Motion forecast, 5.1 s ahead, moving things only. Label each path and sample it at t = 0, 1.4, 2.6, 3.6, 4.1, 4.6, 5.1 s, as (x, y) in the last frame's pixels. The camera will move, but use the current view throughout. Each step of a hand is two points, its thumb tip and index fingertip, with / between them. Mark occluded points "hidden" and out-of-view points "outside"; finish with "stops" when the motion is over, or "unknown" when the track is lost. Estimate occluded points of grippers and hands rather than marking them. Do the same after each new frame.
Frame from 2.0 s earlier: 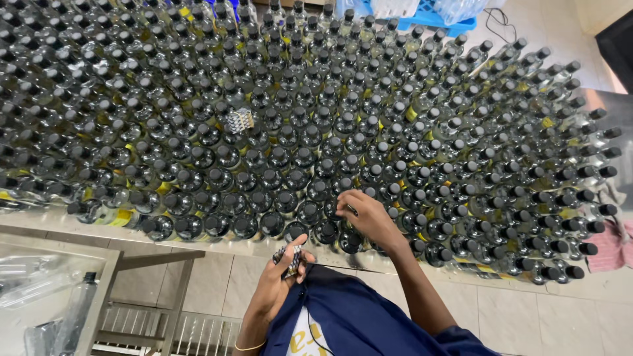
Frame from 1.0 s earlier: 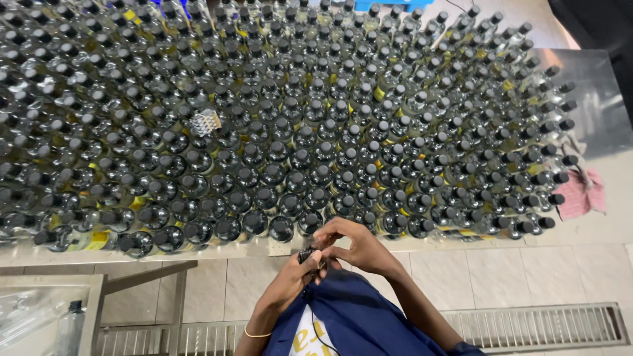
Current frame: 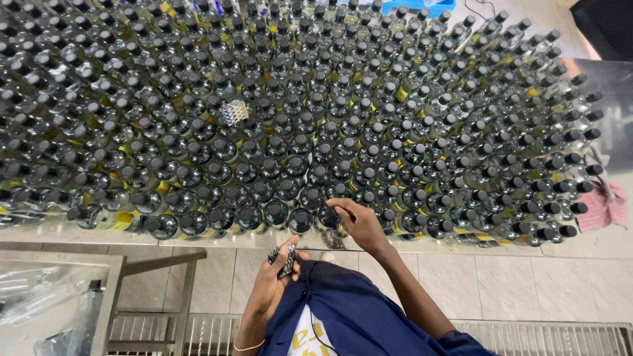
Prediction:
sheet of small shiny stickers: (285, 259) (292, 261) (347, 253) (350, 260) (359, 261) (379, 253) (394, 248)
left hand: (285, 247)/(296, 237) (295, 250)/(309, 241) (350, 244)/(362, 239) (348, 247)/(348, 234) (356, 250)/(355, 236) (384, 244)/(391, 245) (395, 237)/(404, 238)
right hand: (337, 210)/(329, 203) (334, 222)/(326, 206) (371, 228)/(368, 224) (378, 124)/(373, 122) (377, 134)/(364, 125) (402, 250)/(388, 243) (411, 224)/(404, 216)

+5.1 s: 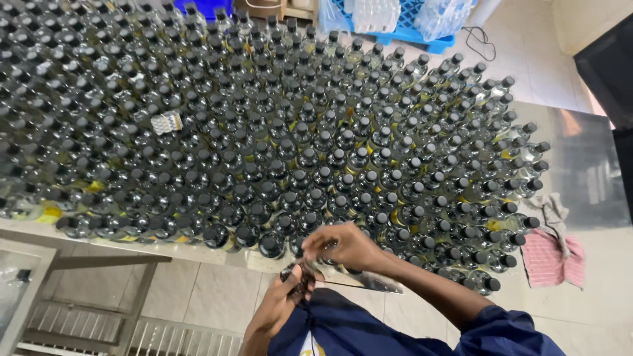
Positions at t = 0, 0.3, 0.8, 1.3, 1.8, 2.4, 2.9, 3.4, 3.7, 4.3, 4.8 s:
sheet of small shiny stickers: (298, 278) (271, 275) (237, 285) (238, 279) (253, 269) (293, 270) (263, 265) (239, 274) (244, 272) (272, 262) (283, 266)
left hand: (299, 266)/(313, 269) (268, 262)/(283, 248) (229, 273)/(246, 258) (232, 267)/(250, 252) (250, 256)/(268, 241) (299, 263)/(316, 260) (259, 251)/(276, 240) (233, 259)/(252, 246) (238, 258)/(259, 245) (280, 255)/(286, 262) (292, 261)/(299, 271)
right hand: (312, 255)/(302, 246) (302, 174)/(298, 171) (304, 178)/(299, 171) (305, 181)/(304, 179) (299, 189)/(293, 179) (299, 263)/(300, 250) (287, 189)/(283, 178) (295, 204)/(297, 198) (297, 202)/(292, 194) (280, 264)/(272, 246) (293, 257)/(290, 248)

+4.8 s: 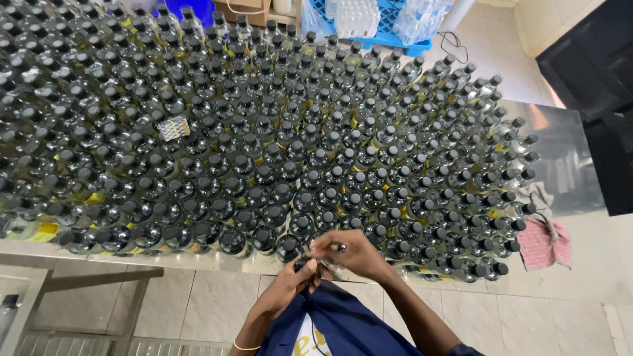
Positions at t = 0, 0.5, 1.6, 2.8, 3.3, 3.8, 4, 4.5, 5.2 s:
sheet of small shiny stickers: (306, 267) (275, 274) (288, 278) (264, 289) (265, 283) (264, 280) (271, 284) (299, 288) (275, 280)
left hand: (315, 262)/(322, 271) (274, 259)/(284, 247) (297, 269)/(305, 275) (261, 272)/(276, 259) (264, 267)/(277, 252) (264, 265)/(276, 252) (275, 272)/(291, 258) (311, 287)/(319, 305) (280, 265)/(291, 253)
right hand: (316, 257)/(313, 249) (300, 214)/(297, 205) (296, 273)/(291, 265) (295, 243)/(288, 237) (295, 250)/(295, 252) (295, 251)/(294, 243) (292, 266)/(291, 251) (312, 286)/(310, 275) (349, 147)/(350, 140)

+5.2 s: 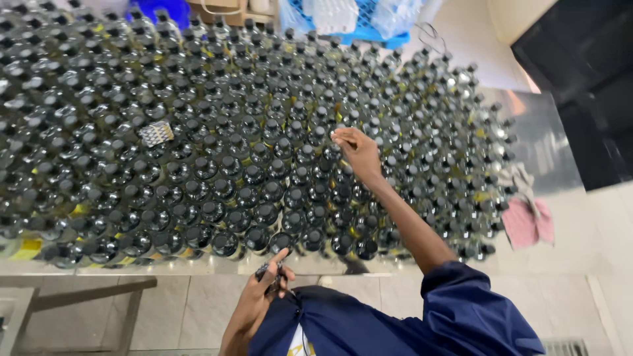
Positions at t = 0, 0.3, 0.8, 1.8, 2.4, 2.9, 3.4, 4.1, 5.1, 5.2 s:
sheet of small shiny stickers: (271, 278) (292, 271) (307, 274) (312, 294) (334, 285) (410, 283) (370, 268) (346, 299) (293, 303) (290, 304)
left hand: (275, 262)/(286, 250) (290, 257)/(297, 244) (305, 259)/(309, 245) (310, 282)/(310, 265) (337, 270)/(337, 258) (423, 273)/(427, 274) (375, 254)/(383, 251) (362, 295)/(368, 310) (287, 286)/(299, 273) (283, 288)/(296, 273)
right hand: (334, 140)/(335, 133) (336, 139)/(332, 132) (341, 142)/(338, 136) (335, 152)/(326, 143) (403, 168)/(395, 151) (471, 290)/(474, 279) (489, 277)/(507, 271) (355, 293)/(349, 288) (322, 156)/(316, 147) (325, 158)/(317, 152)

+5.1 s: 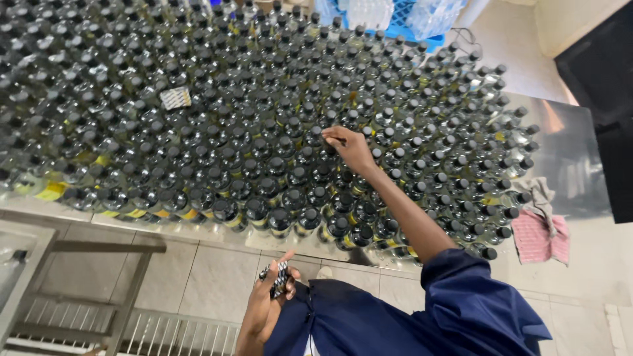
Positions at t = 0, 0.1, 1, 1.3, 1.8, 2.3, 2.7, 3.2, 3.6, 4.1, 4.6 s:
sheet of small shiny stickers: (278, 279) (275, 279) (271, 268) (268, 272) (287, 266) (294, 266) (314, 271) (315, 255) (307, 264) (312, 262) (316, 265)
left hand: (273, 260)/(290, 252) (269, 261)/(286, 252) (264, 252)/(282, 243) (261, 255)/(278, 245) (282, 249)/(301, 241) (291, 250)/(313, 243) (320, 252)/(338, 264) (314, 237)/(328, 232) (301, 247)/(314, 240) (305, 245)/(317, 238) (310, 249)/(321, 240)
right hand: (328, 141)/(323, 132) (331, 144)/(324, 137) (332, 153)/(332, 156) (331, 156)/(328, 143) (331, 157)/(324, 144) (307, 247)/(298, 236) (326, 257)/(322, 245) (375, 144)/(369, 141) (368, 124)/(361, 117) (369, 130)/(368, 130) (367, 136)/(363, 130)

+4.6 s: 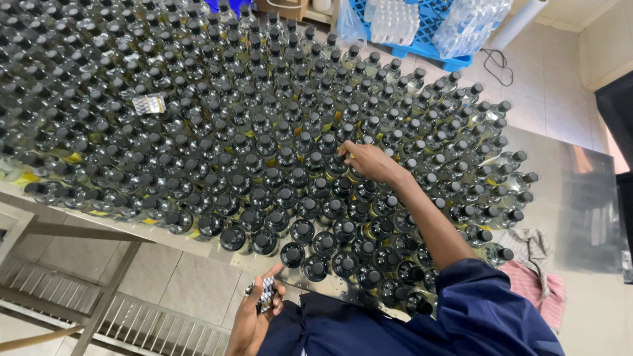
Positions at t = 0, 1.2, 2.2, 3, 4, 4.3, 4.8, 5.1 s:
sheet of small shiny stickers: (264, 294) (281, 288) (235, 294) (235, 292) (232, 296) (255, 290) (271, 291) (271, 294)
left hand: (257, 277)/(278, 266) (280, 273)/(303, 266) (228, 277)/(254, 265) (226, 276)/(253, 263) (223, 281)/(248, 266) (246, 277)/(272, 261) (274, 276)/(289, 280) (276, 282)/(298, 285)
right hand: (344, 164)/(341, 157) (306, 244)/(303, 246) (325, 177)/(324, 176) (334, 179)/(324, 183) (330, 187)/(316, 170) (318, 195)/(309, 180) (273, 290)/(265, 277) (281, 285)/(269, 278)

